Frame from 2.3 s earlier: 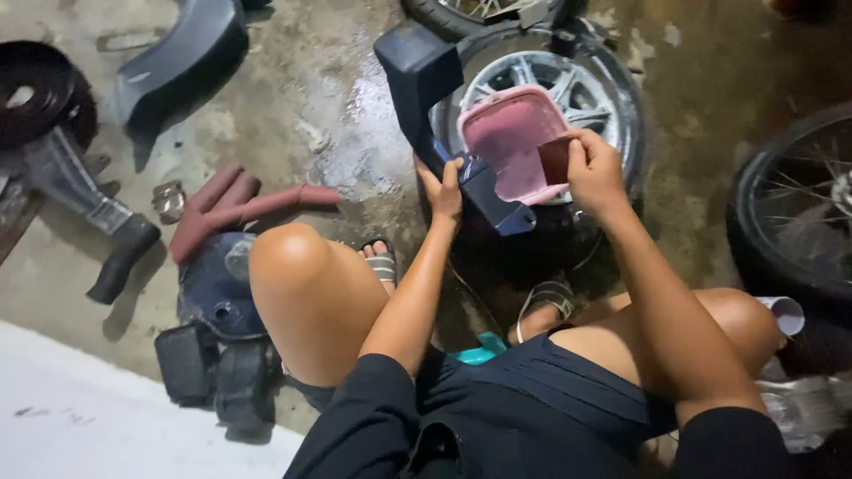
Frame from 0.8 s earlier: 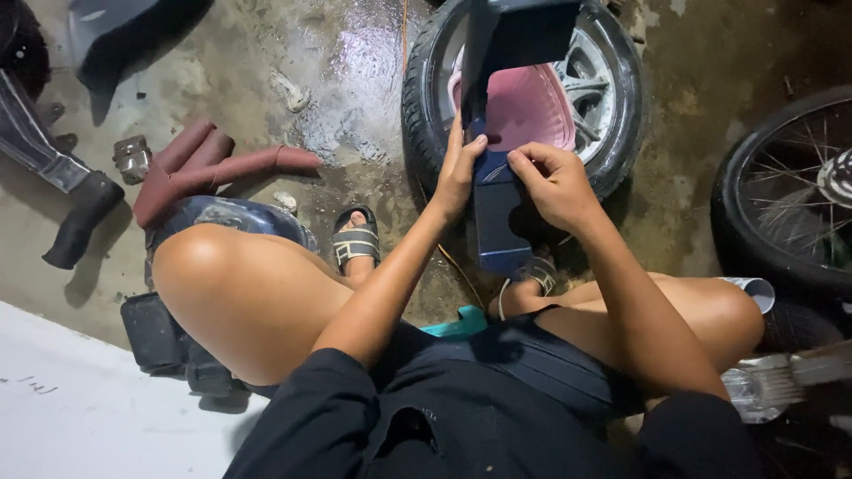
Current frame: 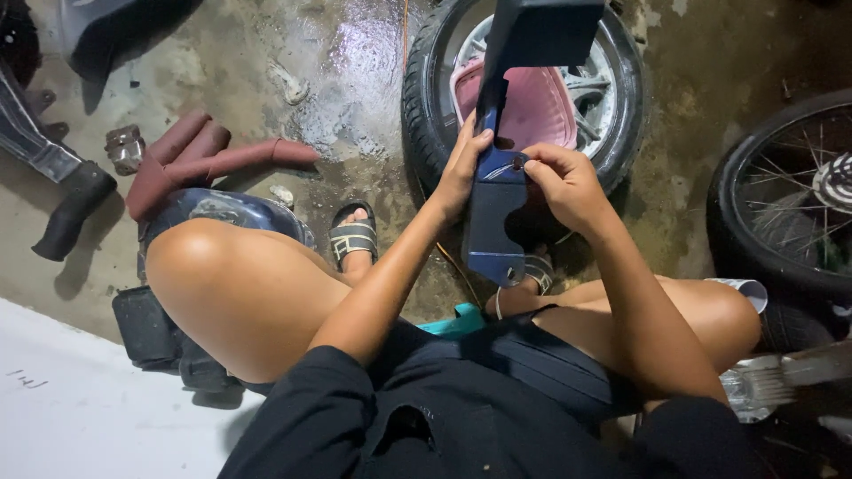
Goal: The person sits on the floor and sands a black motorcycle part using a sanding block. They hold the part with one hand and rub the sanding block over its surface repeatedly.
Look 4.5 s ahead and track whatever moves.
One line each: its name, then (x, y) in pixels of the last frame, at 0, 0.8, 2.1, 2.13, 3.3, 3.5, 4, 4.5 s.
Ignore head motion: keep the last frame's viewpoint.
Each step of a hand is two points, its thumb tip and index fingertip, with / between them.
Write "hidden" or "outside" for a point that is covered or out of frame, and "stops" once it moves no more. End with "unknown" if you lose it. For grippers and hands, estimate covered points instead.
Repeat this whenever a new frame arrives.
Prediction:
left hand: (491, 124)/(487, 94) (474, 128)/(478, 113) (473, 120)/(478, 110) (473, 120)/(478, 109) (480, 117)/(486, 132) (484, 115)/(486, 132) (512, 127)/(499, 131) (511, 125)/(494, 124)
right hand: (521, 163)/(506, 166) (522, 171)/(511, 166) (526, 164)/(514, 161) (526, 165)/(514, 161) (516, 147)/(521, 147) (510, 138)/(519, 140) (523, 145)/(522, 146) (521, 126)/(519, 139)

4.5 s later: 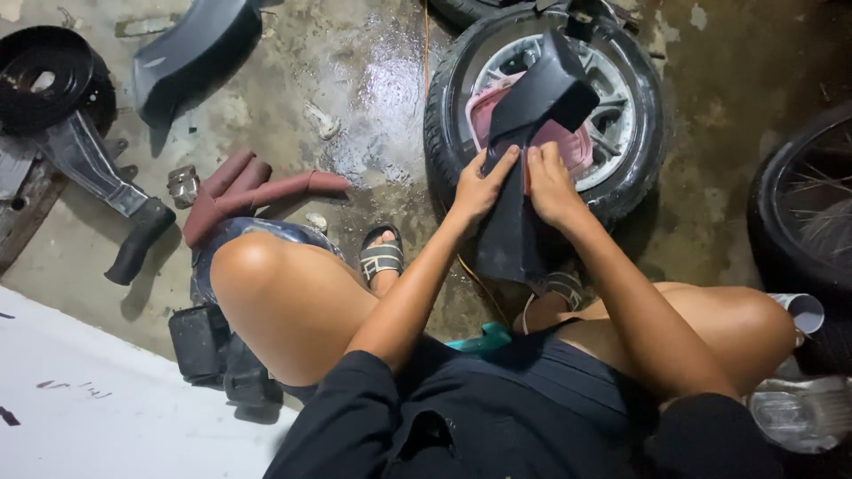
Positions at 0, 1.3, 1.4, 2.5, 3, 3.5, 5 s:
black plastic motorcycle cover: (514, 149) (523, 152) (518, 146) (521, 148) (518, 146) (514, 143) (530, 130)

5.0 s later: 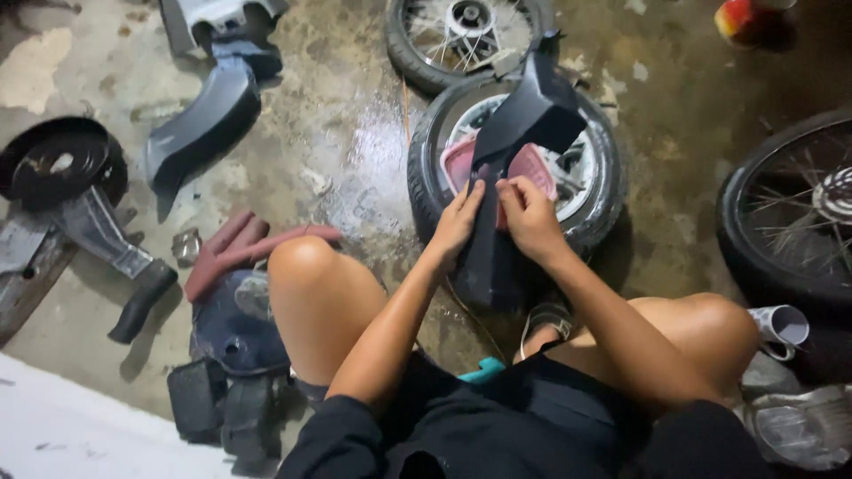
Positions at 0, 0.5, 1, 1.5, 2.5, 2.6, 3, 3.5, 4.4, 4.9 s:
black plastic motorcycle cover: (494, 172) (499, 184) (492, 181) (486, 183) (491, 185) (494, 186) (495, 185) (494, 186) (500, 187) (508, 193)
reddish-brown sanding block: (505, 208) (513, 216) (511, 195) (508, 205) (504, 221) (515, 206) (511, 212) (514, 203) (503, 231) (531, 207)
left hand: (490, 175)/(480, 175) (495, 195)/(482, 184) (490, 186)/(479, 184) (488, 187)/(478, 181) (492, 189)/(484, 190) (498, 191)/(490, 190) (495, 193)/(488, 190) (499, 194)/(493, 190) (492, 192)/(490, 199) (486, 195)/(501, 214)
right hand: (499, 182)/(499, 200) (510, 188)/(508, 213) (511, 172)/(513, 199) (504, 176)/(504, 195) (500, 195)/(499, 214) (514, 177)/(514, 195) (509, 185)/(508, 208) (511, 176)/(512, 207) (500, 205)/(503, 225) (529, 174)/(526, 197)

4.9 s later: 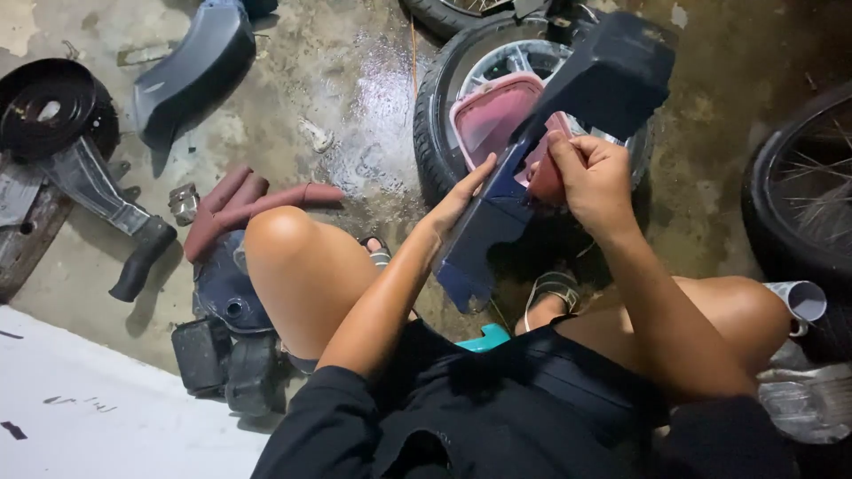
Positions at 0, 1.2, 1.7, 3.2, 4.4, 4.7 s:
black plastic motorcycle cover: (522, 153) (515, 148) (515, 148) (488, 135) (485, 128) (489, 126)
reddish-brown sanding block: (549, 170) (527, 185) (524, 189) (500, 168) stops
left hand: (498, 155)/(513, 175) (523, 164)/(523, 169) (511, 162)/(514, 172) (492, 141)/(473, 137) (486, 136)/(465, 129) (488, 134)/(471, 127)
right hand: (549, 132)/(543, 159) (528, 149)/(530, 173) (525, 155)/(526, 181) (474, 201)/(501, 151) (476, 205)/(500, 147) (475, 209)/(504, 148)

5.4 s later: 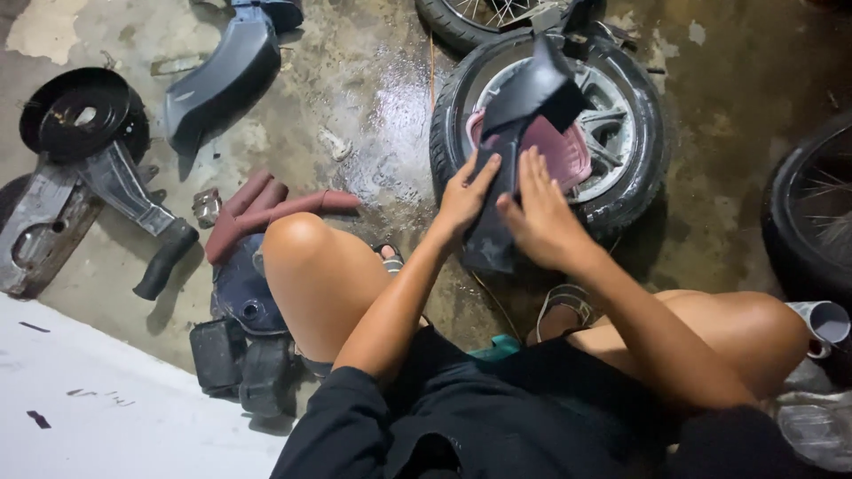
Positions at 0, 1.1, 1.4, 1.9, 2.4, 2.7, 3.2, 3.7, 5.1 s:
black plastic motorcycle cover: (503, 145) (500, 141) (503, 137) (510, 144) (508, 145) (506, 144) (502, 139) (490, 126) (493, 138)
left hand: (507, 154)/(487, 147) (503, 148)/(482, 136) (505, 145)/(484, 137) (506, 154)/(488, 143) (505, 156)/(483, 145) (503, 160)/(477, 147) (497, 151)/(473, 139) (472, 138)/(470, 135) (487, 141)/(494, 140)
right hand: (494, 199)/(521, 154) (482, 220)/(512, 165) (484, 219)/(516, 162) (495, 197)/(525, 148) (494, 196)/(526, 148) (494, 193)/(525, 147) (482, 216)/(516, 163) (491, 216)/(507, 157) (506, 208)/(504, 174)

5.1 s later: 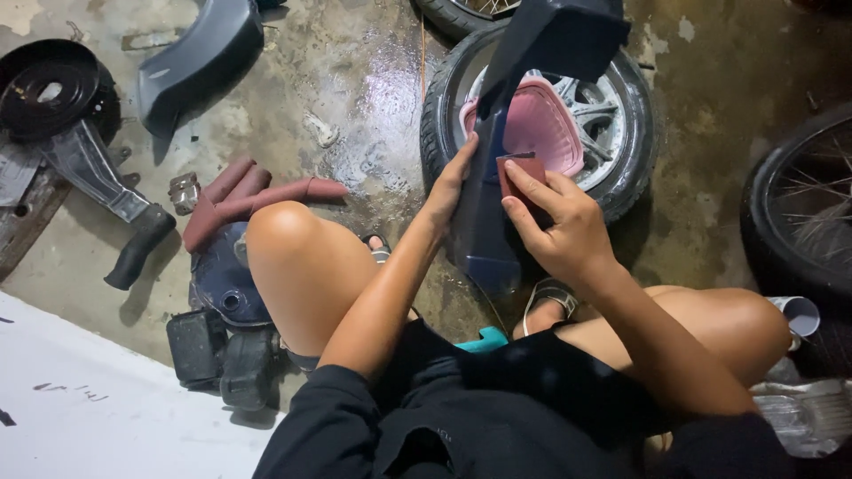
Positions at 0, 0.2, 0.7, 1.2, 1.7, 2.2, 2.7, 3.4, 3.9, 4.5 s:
reddish-brown sanding block: (522, 181) (530, 182) (529, 175) (536, 173) (534, 176) (528, 181) (528, 163) (526, 181) (523, 182) (525, 170)
left hand: (487, 134)/(493, 133) (490, 134)/(483, 127) (490, 133)/(483, 127) (496, 141)/(482, 125) (495, 139)/(485, 128) (498, 138)/(488, 127) (503, 147)/(494, 141) (506, 145)/(479, 127) stops
right hand: (507, 204)/(505, 169) (521, 192)/(516, 165) (524, 175)/(544, 138) (522, 158)/(531, 161) (529, 157)/(535, 178) (532, 159)/(529, 200) (523, 141)/(533, 176) (528, 161)/(534, 192) (524, 164)/(526, 193) (525, 149)/(530, 176)

